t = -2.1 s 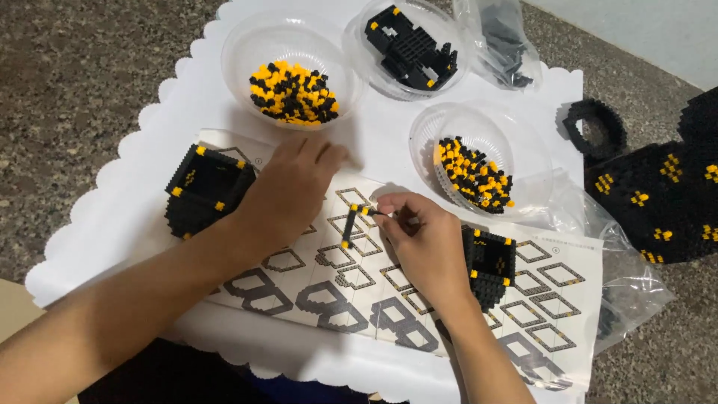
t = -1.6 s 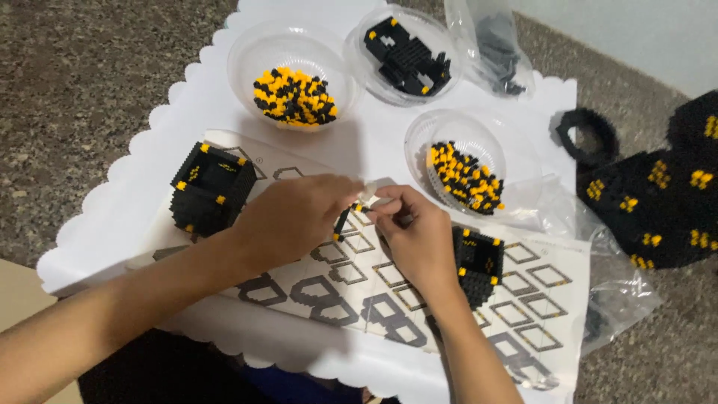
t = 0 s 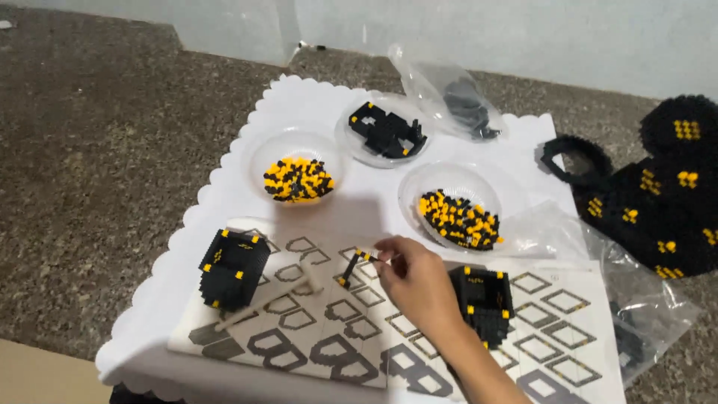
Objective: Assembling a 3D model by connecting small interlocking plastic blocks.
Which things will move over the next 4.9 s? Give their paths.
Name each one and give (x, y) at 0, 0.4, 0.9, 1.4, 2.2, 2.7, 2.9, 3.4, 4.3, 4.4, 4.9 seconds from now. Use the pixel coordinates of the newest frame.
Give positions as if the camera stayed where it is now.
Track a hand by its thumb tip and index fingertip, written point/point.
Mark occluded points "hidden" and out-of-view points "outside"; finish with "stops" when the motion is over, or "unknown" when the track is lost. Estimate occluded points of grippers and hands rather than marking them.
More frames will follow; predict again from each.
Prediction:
L-shaped black and yellow block strip: (357, 259) (359, 256) (359, 254) (354, 255) (358, 251) (365, 255) (365, 256) (365, 243) (355, 227) (354, 226) (358, 238)
right hand: (382, 267)/(378, 248) (383, 264)/(380, 247) (383, 262)/(380, 248) (386, 263)/(382, 246) (381, 261)/(379, 250) (389, 263)/(383, 246) (392, 266)/(384, 244) (399, 254)/(401, 222) (407, 234)/(410, 217) (412, 230)/(416, 215) (495, 198)/(494, 185)

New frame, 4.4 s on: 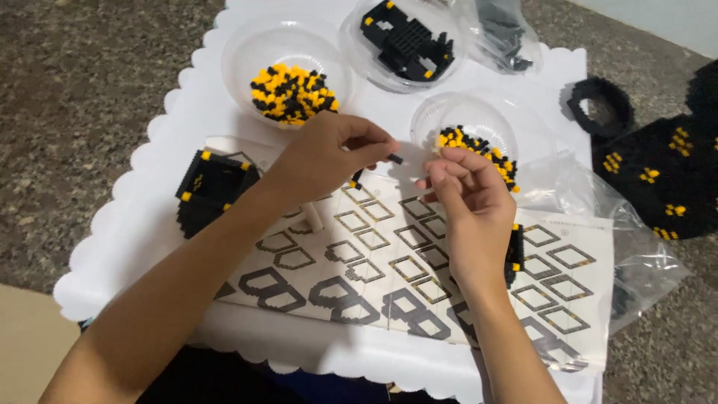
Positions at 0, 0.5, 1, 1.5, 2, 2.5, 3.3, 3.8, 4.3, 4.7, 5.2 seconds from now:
L-shaped black and yellow block strip: (368, 162) (372, 176) (368, 166) (367, 168) (367, 167) (369, 170) (370, 165) stops
left hand: (389, 152)/(391, 148) (390, 170)/(395, 166) (385, 157)/(390, 156) (385, 160)/(389, 158) (387, 158)/(389, 157) (384, 160)/(389, 156) (380, 160)/(391, 158) (388, 169)/(393, 161) (386, 168)/(395, 159) (380, 164)/(391, 153) (378, 173)/(389, 150)
right hand: (438, 171)/(443, 155) (528, 141)/(529, 126) (487, 150)/(479, 137) (478, 150)/(475, 139) (476, 145)/(476, 134) (465, 150)/(461, 144) (411, 188)/(411, 174) (407, 189)/(411, 172) (410, 186)/(415, 169) (488, 150)/(492, 139) (494, 160)/(494, 150)

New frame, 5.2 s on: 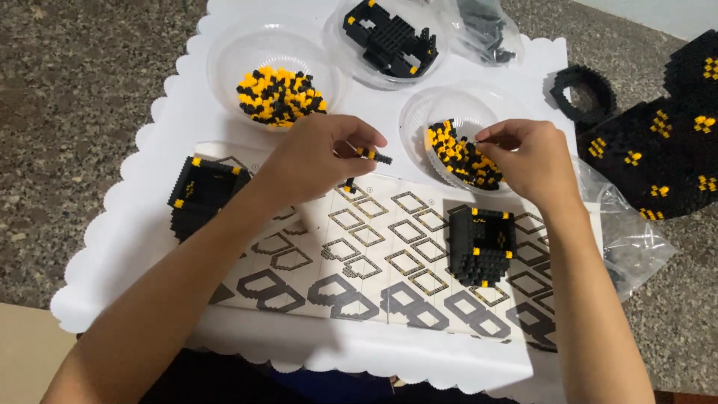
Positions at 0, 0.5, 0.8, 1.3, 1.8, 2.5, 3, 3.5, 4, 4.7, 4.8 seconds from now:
right hand: (484, 149)/(482, 139) (493, 134)/(491, 125) (480, 139)/(474, 128) (469, 144)/(463, 133) (388, 171)/(382, 162) (398, 173)/(400, 158) (404, 171)/(404, 155) stops

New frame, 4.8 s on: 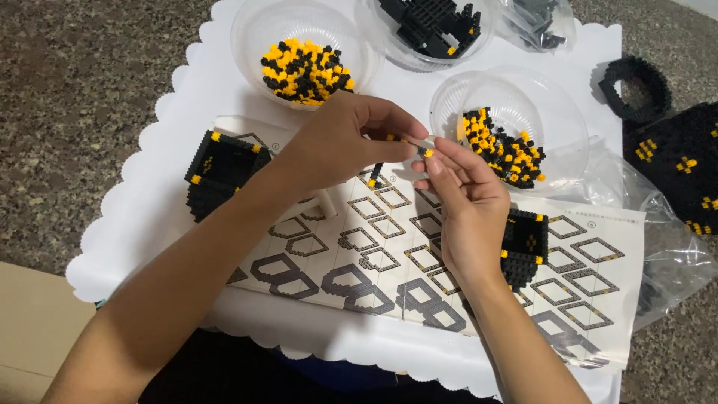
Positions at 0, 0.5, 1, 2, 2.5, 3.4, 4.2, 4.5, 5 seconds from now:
L-shaped black and yellow block strip: (387, 143) (388, 142) (387, 141) (367, 194) (371, 194) (377, 195) (368, 194) (373, 190) (367, 195)
small white plastic hammer: (313, 204) (313, 204) (313, 204) (279, 223) (392, 200) (390, 173) (371, 175) (354, 201) (345, 208)
tiny yellow block: (429, 153) (428, 152) (427, 156) (398, 192) (398, 194) (398, 197) (395, 198) (397, 196) (395, 202)
left hand: (413, 156)/(422, 137) (413, 154)/(422, 138) (409, 152)/(420, 140) (312, 212)/(318, 191) (389, 186)/(385, 187) (379, 181)/(376, 180) (362, 183)/(358, 185) (352, 196)/(349, 201) (341, 212)/(339, 211)
right hand: (433, 163)/(438, 141) (433, 163)/(438, 142) (431, 167)/(435, 144) (404, 200)/(403, 179) (410, 202)/(409, 177) (407, 203)/(405, 171) (404, 205)/(400, 174) stops

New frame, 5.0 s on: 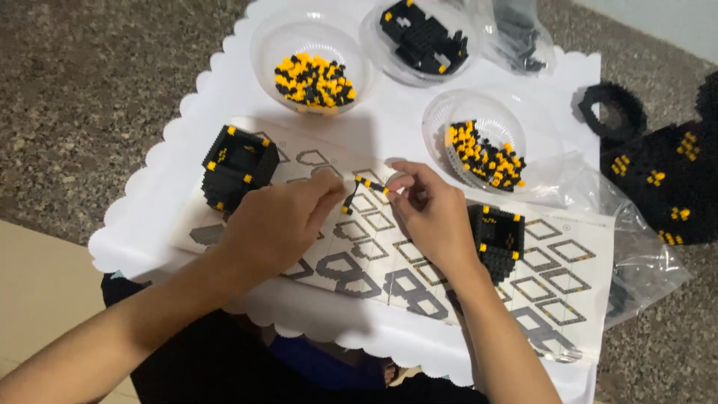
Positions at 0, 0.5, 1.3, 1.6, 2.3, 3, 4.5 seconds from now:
L-shaped black and yellow block strip: (361, 183) (377, 183) (368, 169) (371, 170) (371, 152) (378, 138) (367, 128)
small white plastic hammer: (340, 187) (380, 169) hidden hidden hidden hidden hidden
tiny yellow block: (386, 191) (387, 187) (388, 188) (390, 179) (395, 157) (408, 141) (399, 136)
left hand: (337, 192)/(336, 195) (378, 161)/(366, 170) (355, 155)/(348, 154) (356, 173)/(366, 151) (381, 151)/(385, 150) (393, 139)/(403, 133) (387, 130)/(401, 131)
right hand: (394, 196)/(391, 166) (395, 195)/(394, 167) (392, 195)/(391, 164) (392, 196)/(391, 163) (421, 169)/(420, 143) (529, 128)/(532, 115) (432, 143)/(420, 144)

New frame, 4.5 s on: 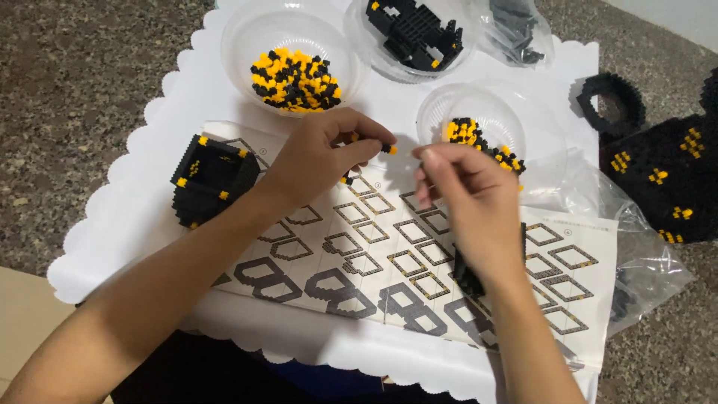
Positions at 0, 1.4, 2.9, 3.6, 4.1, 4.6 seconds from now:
L-shaped black and yellow block strip: (357, 141) (364, 139) (367, 148) (365, 148) (364, 146) (366, 153)
tiny yellow block: (393, 149) (398, 149) (403, 156) (401, 158) (401, 155) (393, 179)
tiny black block: hidden (415, 153) (409, 158) (407, 160) (407, 157) (399, 179)
left hand: (379, 143)/(394, 143) (388, 153)/(393, 139) (392, 160)/(397, 146) (391, 162)/(395, 148) (390, 160)/(395, 146) (391, 170)/(396, 155)
right hand: (428, 158)/(416, 159) (426, 156)/(415, 145) (418, 161)/(408, 150) (415, 163)/(406, 151) (415, 164)/(404, 150) (408, 169)/(409, 149)

